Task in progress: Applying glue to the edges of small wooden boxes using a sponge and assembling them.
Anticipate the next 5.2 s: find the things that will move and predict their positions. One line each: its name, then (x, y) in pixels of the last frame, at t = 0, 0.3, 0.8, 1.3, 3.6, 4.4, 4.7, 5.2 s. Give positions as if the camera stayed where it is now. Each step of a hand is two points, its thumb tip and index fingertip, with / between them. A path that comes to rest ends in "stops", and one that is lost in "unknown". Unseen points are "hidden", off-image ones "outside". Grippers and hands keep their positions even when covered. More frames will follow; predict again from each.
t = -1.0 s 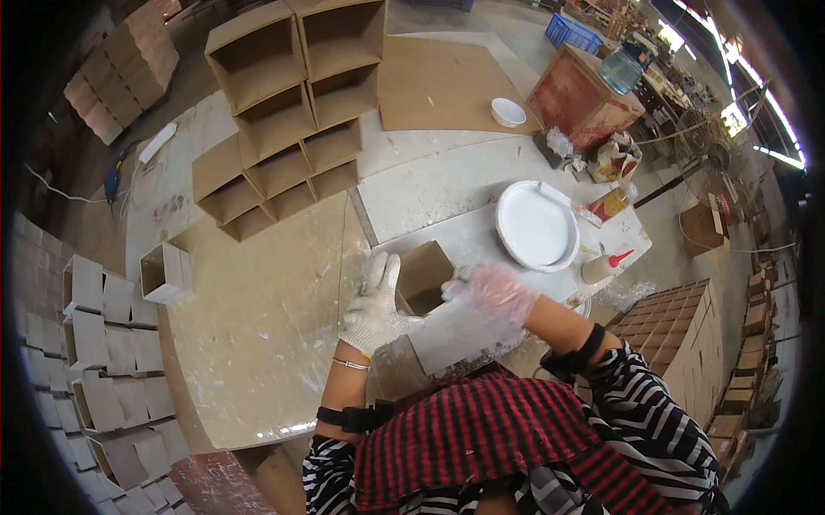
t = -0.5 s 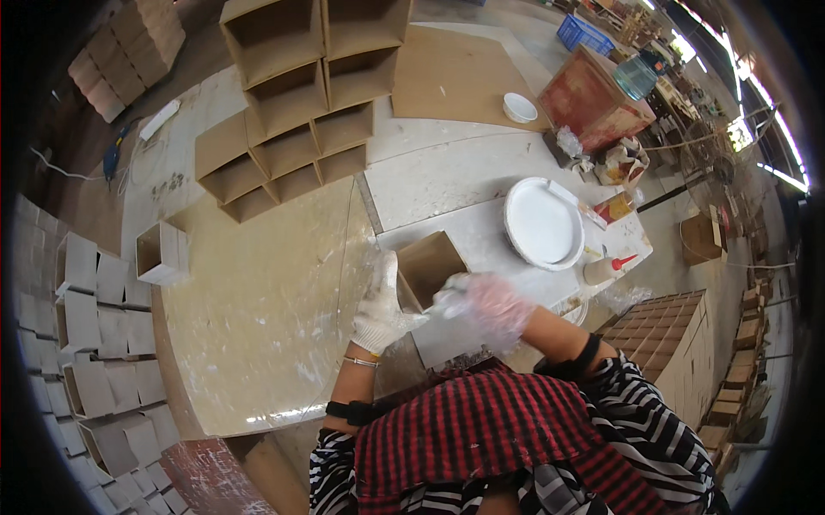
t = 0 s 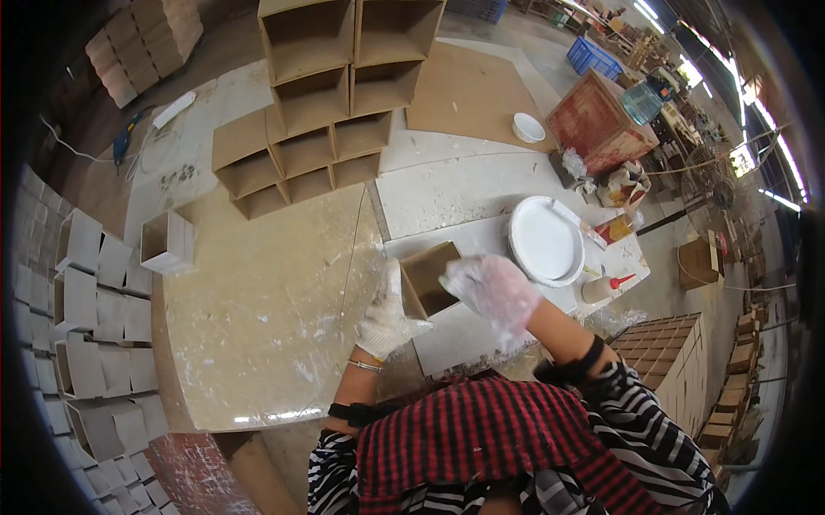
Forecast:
small open wooden box: (429, 279) (419, 286) (421, 288) (427, 285) (389, 234) (381, 218) (365, 215) (383, 221)
glue-soaked white and green sponge: (452, 278) (403, 269) (399, 254) (419, 247) (467, 208) (483, 168) (450, 213) (409, 293)
left hand: (427, 326)/(390, 261) (437, 321)/(389, 258) (435, 321)/(392, 259) (426, 324)/(386, 261) (391, 238)/(394, 213) (360, 225)/(376, 196) (388, 224)/(384, 199) (378, 230)/(383, 205)
right hand: (470, 293)/(450, 278) (426, 294)/(408, 280) (427, 268)/(409, 257) (436, 258)/(419, 255) (479, 232)/(464, 202) (485, 193)/(468, 163) (465, 258)/(438, 226) (436, 323)/(407, 284)

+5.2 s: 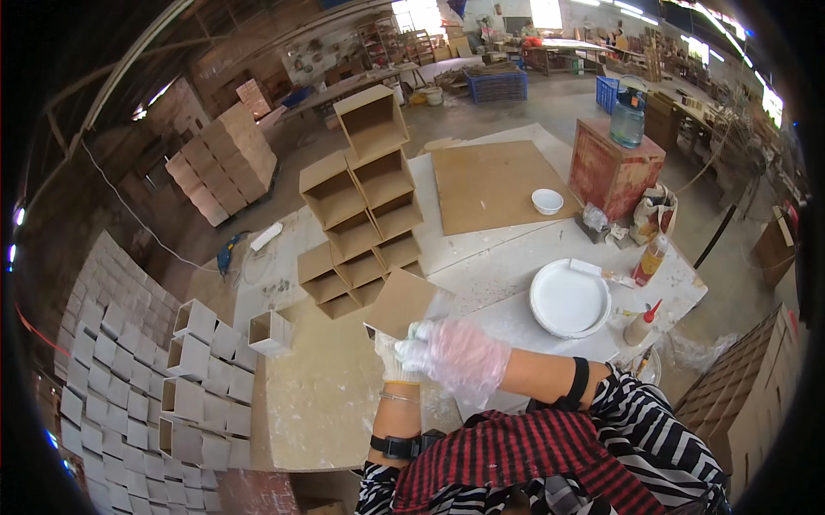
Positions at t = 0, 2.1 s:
small open wooden box: (406, 308) (410, 325)
glue-soaked white and green sponge: (411, 349) (450, 346)
left hand: (402, 314)/(407, 297) (409, 329)/(415, 313)
right hand: (434, 369)/(409, 343) (474, 367)/(450, 365)

